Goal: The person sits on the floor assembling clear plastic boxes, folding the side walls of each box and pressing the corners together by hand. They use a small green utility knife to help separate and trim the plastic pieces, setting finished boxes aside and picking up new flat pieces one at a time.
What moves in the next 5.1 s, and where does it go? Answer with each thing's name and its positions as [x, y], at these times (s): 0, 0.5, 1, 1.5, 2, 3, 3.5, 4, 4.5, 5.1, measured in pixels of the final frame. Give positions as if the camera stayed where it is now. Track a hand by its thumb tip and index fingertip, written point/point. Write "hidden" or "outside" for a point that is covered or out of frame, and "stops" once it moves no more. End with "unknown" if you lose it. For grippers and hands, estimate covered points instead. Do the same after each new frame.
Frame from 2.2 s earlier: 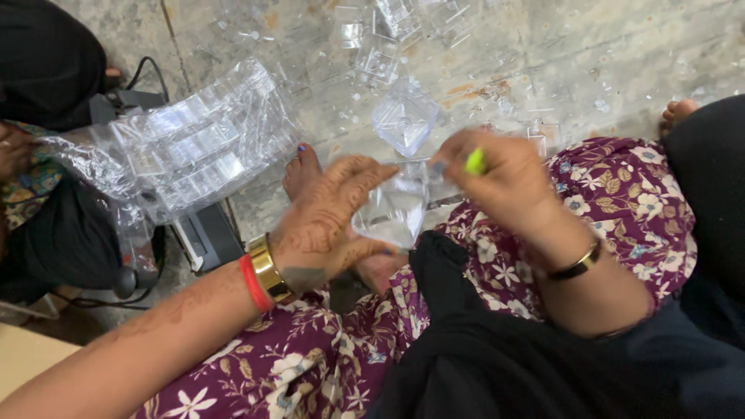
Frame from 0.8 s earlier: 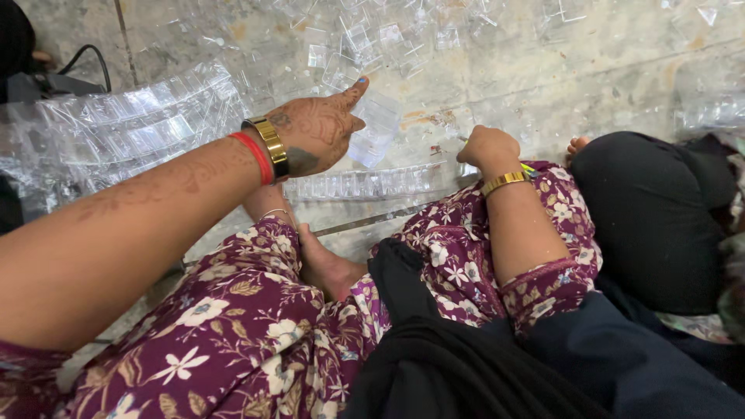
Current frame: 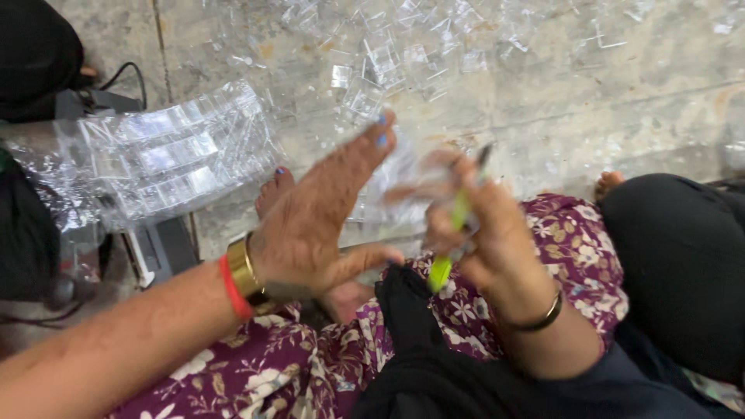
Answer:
green utility knife: [458, 218] [460, 196] [461, 229] [418, 234] [414, 263] [429, 241] [451, 230] [433, 251] [430, 250] [430, 230]
clear plastic box: [393, 196] [391, 217] [394, 230] [367, 263] [369, 297] [379, 260] [392, 238] [371, 225] [368, 226] [374, 226]
left hand: [392, 258]/[386, 143] [370, 262]/[365, 164] [375, 278]/[379, 180] [328, 202]/[385, 258] [368, 261]/[389, 295] [345, 251]/[393, 223] [374, 282]/[379, 197] [379, 280]/[368, 195] [380, 275]/[352, 191] [385, 281]/[370, 201]
right hand: [475, 169]/[439, 165] [452, 186]/[416, 167] [430, 243]/[417, 207] [410, 310]/[407, 227] [406, 343]/[417, 256] [403, 307]/[425, 240] [417, 265]/[438, 233] [403, 266]/[426, 237] [396, 260]/[429, 240] [396, 285]/[427, 224]

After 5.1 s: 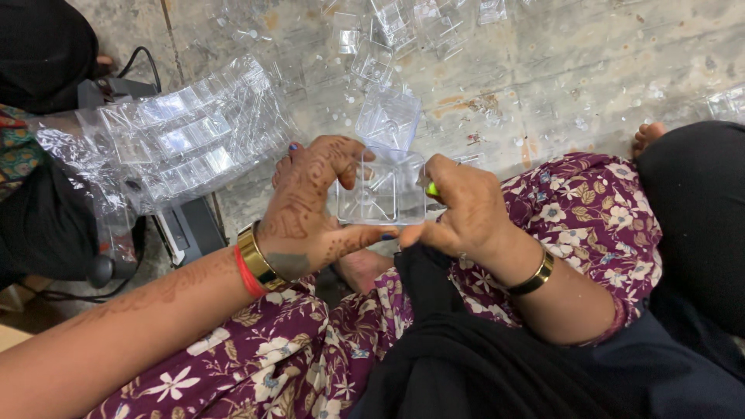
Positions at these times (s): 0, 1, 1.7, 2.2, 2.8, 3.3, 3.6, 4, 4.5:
green utility knife: [432, 190] [496, 164] [485, 137] [477, 116] [505, 132] [500, 203] [489, 212] [512, 162] [495, 177]
clear plastic box: [381, 192] [360, 150] [388, 117] stops
clear plastic box: hidden hidden hidden [368, 52] [358, 2] [451, 188] [471, 212] [422, 195] [434, 215]
left hand: [386, 243]/[366, 162] [363, 175]/[339, 109] [330, 133]/[356, 47] [326, 87]/[345, 74] outside [435, 283]/[477, 218] [437, 288]/[433, 117] [441, 253]/[434, 144] [431, 257]/[427, 156]
right hand: [397, 247]/[430, 185] [491, 174]/[480, 169] [535, 80]/[493, 117] [519, 52]/[486, 93] [555, 60]/[515, 97] [457, 242]/[485, 133] [494, 256]/[464, 140] [526, 178]/[487, 124] [471, 268]/[482, 168]

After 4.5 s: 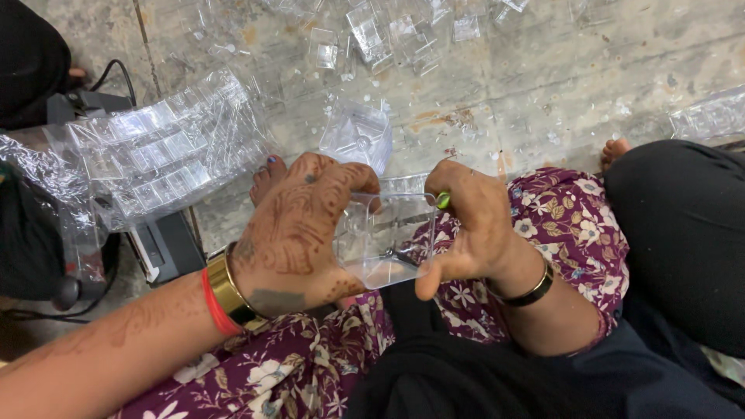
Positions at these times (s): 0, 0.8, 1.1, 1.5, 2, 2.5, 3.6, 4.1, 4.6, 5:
green utility knife: [442, 201] [442, 243] [471, 238] [443, 207] [439, 232] [435, 200] [438, 175] [426, 197] [420, 192] [415, 202]
clear plastic box: [387, 239] [396, 214] [399, 218] [404, 247] [385, 240] [367, 208] [359, 202] [355, 211] [352, 193] [339, 199]
left hand: [380, 282]/[371, 183] [393, 279]/[379, 136] [374, 240]/[396, 161] [365, 251]/[411, 200] [362, 249]/[401, 188] [371, 267]/[379, 175] [357, 244]/[356, 138] [361, 257]/[372, 152] [334, 197]/[341, 126] [280, 165]/[337, 124]
right hand: [418, 294]/[433, 192] [418, 290]/[426, 237] [451, 299]/[444, 227] [446, 305]/[430, 211] [421, 278]/[435, 227] [409, 252]/[419, 194] [402, 231]/[423, 162] [397, 231]/[429, 198] [423, 206]/[407, 188] [400, 227]/[368, 204]

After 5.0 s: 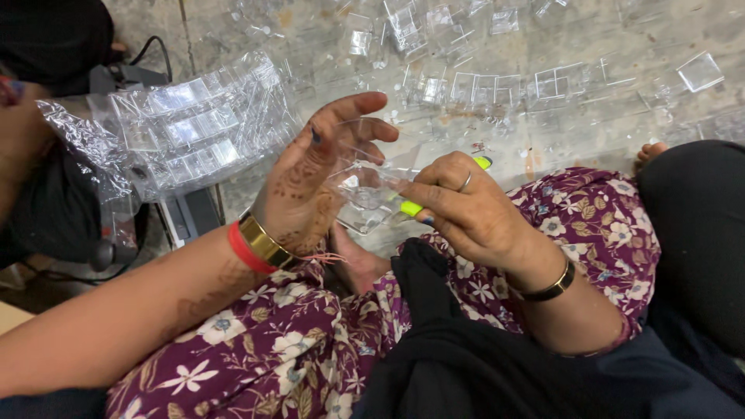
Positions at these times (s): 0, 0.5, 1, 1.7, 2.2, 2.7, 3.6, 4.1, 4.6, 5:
green utility knife: [440, 190] [434, 189] [415, 193] [395, 215] [353, 217] stops
clear plastic box: [367, 180] [369, 183] [363, 190] [242, 165] [228, 159] [229, 165] [264, 173] [338, 161] hidden hidden
row of nested clear plastic boxes: [495, 88] [495, 88] [495, 88] [495, 88] [495, 88] [495, 88] [495, 88] [495, 88] [495, 88] [370, 77]
left hand: [318, 138]/[372, 105] [315, 131]/[372, 113] [325, 131]/[364, 126] [208, 123]/[215, 117] [216, 135]/[228, 136] [227, 136]/[245, 143] [234, 134]/[262, 150] [340, 152]/[315, 132] [336, 124]/[311, 89] [345, 110]/[327, 53]
right hand: [425, 213]/[396, 186] [417, 216]/[393, 190] [404, 217]/[385, 202] [344, 233]/[338, 227] [485, 58]/[483, 38] [630, 44]/[635, 51] [468, 66]/[464, 75] [339, 185]/[315, 138] [565, 15]/[572, 6] [445, 70]/[436, 58]

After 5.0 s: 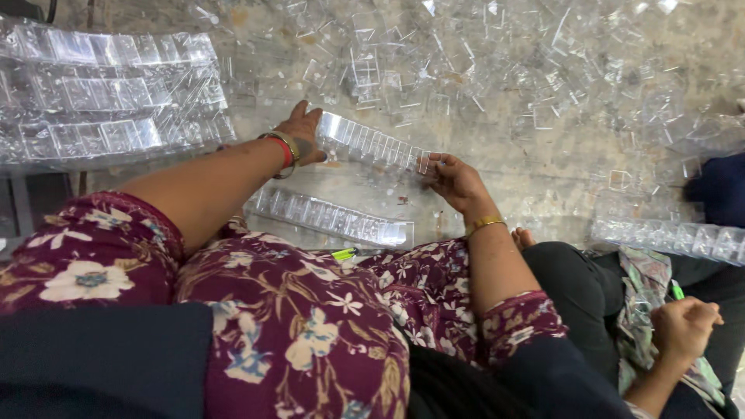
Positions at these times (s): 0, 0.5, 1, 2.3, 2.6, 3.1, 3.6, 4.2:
green utility knife: [341, 255] [341, 255] [341, 255] [341, 255] [341, 255] [366, 243] [358, 204] [422, 203]
clear plastic box: hidden hidden hidden [370, 239] [316, 223] [339, 212] [362, 229] [368, 211]
row of nested clear plastic boxes: [372, 143] [352, 181] [353, 185] [369, 185] stops
left hand: [327, 156]/[321, 100] [279, 170]/[282, 146] [286, 170]/[268, 139] [348, 270]/[349, 219] [291, 205]/[313, 205] [312, 185]/[353, 176] [350, 239]/[370, 187] [356, 260]/[370, 170]
right hand: [427, 155]/[418, 142] [407, 171]/[401, 177] [410, 177]/[412, 191] [413, 270]/[391, 197] [316, 253]/[312, 247] [305, 247]/[298, 221] [351, 237]/[342, 210] [420, 216]/[406, 203]

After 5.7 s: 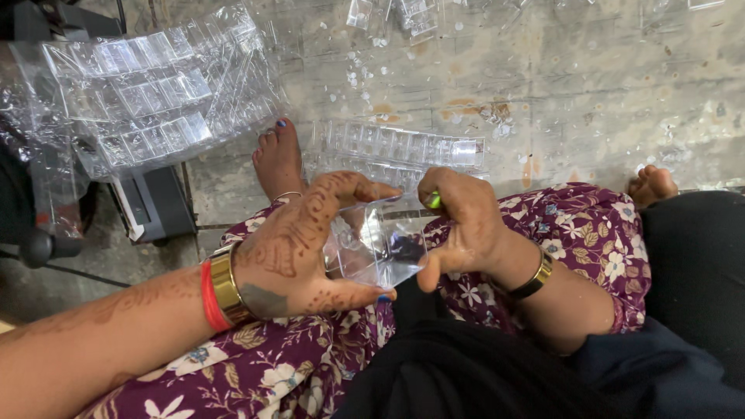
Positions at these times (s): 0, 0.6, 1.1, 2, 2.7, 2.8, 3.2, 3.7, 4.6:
green utility knife: [433, 201] [430, 235] [438, 207] [496, 185] [498, 160] [503, 169] [509, 220] [472, 188] [566, 118]
clear plastic box: [378, 242] [371, 235] [381, 230] [420, 129] [441, 183] [439, 189] [391, 190] [414, 195] [366, 187]
left hand: [377, 304]/[378, 186] [376, 295]/[370, 177] [375, 279]/[370, 197] [440, 160]/[410, 71] [450, 218]/[467, 115] [442, 229]/[459, 124] [402, 238]/[379, 115] [405, 248]/[395, 134] [383, 219]/[360, 135]
right hand: [425, 287]/[431, 202] [403, 264]/[430, 221] [409, 286]/[429, 200] [476, 174]/[483, 177] [469, 145]/[482, 142] [471, 149]/[481, 152] [473, 194]/[474, 196] [453, 195]/[454, 131] [525, 139]/[554, 109]

